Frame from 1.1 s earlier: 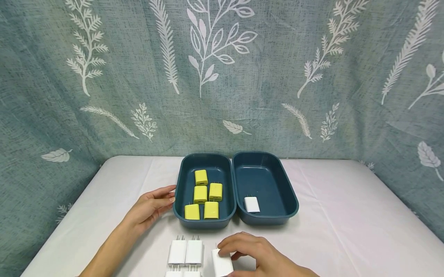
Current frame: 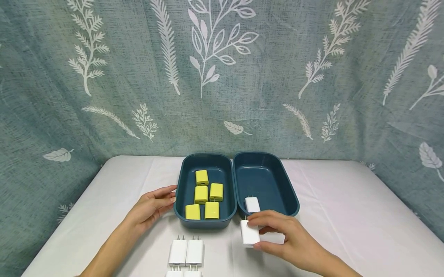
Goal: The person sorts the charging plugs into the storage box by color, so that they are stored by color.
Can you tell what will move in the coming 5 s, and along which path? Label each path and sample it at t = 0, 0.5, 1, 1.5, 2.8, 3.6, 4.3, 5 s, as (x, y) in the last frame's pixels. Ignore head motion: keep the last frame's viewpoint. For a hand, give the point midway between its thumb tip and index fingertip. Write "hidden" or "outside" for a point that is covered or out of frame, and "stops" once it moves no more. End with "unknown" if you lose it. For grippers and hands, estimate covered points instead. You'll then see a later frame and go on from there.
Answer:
white charging plug: (250, 233) (261, 220) (268, 207) (269, 202) (267, 206) stops
right hand: (256, 231) (267, 219) (273, 205) (272, 199) (266, 199) (263, 199) (247, 213) (224, 232)

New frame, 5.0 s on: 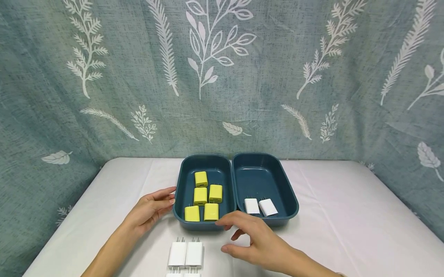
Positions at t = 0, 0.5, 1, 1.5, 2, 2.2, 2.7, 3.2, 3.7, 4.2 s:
white charging plug: (194, 254) (194, 254) (194, 254) (194, 255) (195, 255) (197, 254) (206, 253) (223, 251) (248, 231) (271, 206)
right hand: (223, 233) (206, 252) (200, 256) (199, 254) (199, 252) (201, 251) (211, 250) (228, 248) (255, 229) (275, 204)

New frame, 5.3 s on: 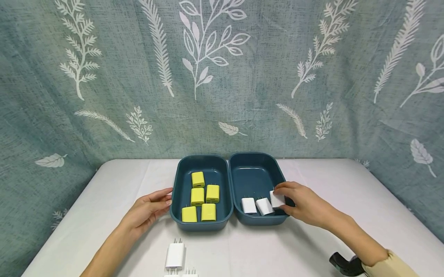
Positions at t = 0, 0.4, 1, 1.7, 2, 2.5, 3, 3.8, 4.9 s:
white charging plug: (190, 275) (190, 275) (190, 275) (190, 275) (190, 275) (190, 275) (190, 275) (188, 275) (210, 268)
right hand: (280, 198) (279, 198) (277, 194) (262, 198) (246, 214) (216, 253) (204, 275) (196, 276) (219, 262)

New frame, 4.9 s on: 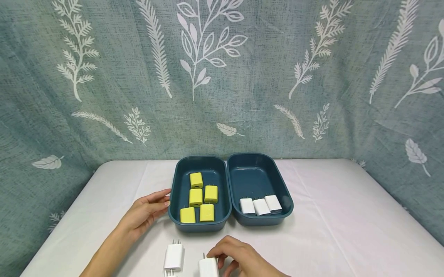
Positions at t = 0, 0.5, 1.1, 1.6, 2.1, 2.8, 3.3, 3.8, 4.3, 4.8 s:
white charging plug: (209, 269) (229, 247) (249, 203) (249, 192) (246, 185) (241, 185) (240, 189) stops
right hand: (218, 262) (236, 240) (256, 201) (257, 190) (253, 183) (248, 183) (246, 185) (249, 179) (248, 180) (233, 196)

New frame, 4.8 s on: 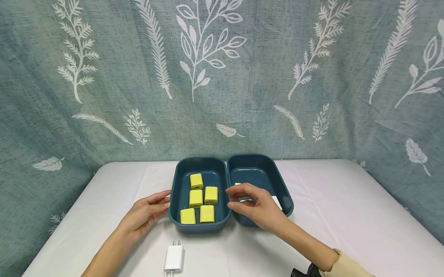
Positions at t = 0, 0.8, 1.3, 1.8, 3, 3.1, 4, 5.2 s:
white charging plug: (174, 257) (174, 257) (171, 258) hidden (180, 259) (183, 257) (216, 236) (246, 192)
right hand: (233, 197) (188, 263) (181, 265) (177, 260) (185, 255) (189, 254) (220, 235) (251, 192)

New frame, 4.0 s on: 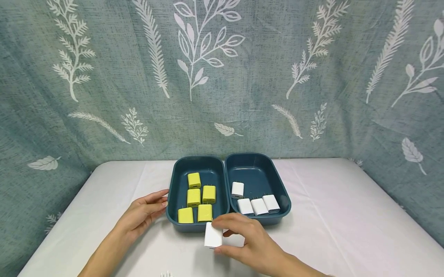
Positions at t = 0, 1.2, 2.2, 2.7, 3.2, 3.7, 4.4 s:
white charging plug: (214, 235) (244, 191) (252, 184) (251, 189) stops
right hand: (218, 235) (248, 191) (255, 181) (254, 181) (254, 178) (249, 181) (224, 210)

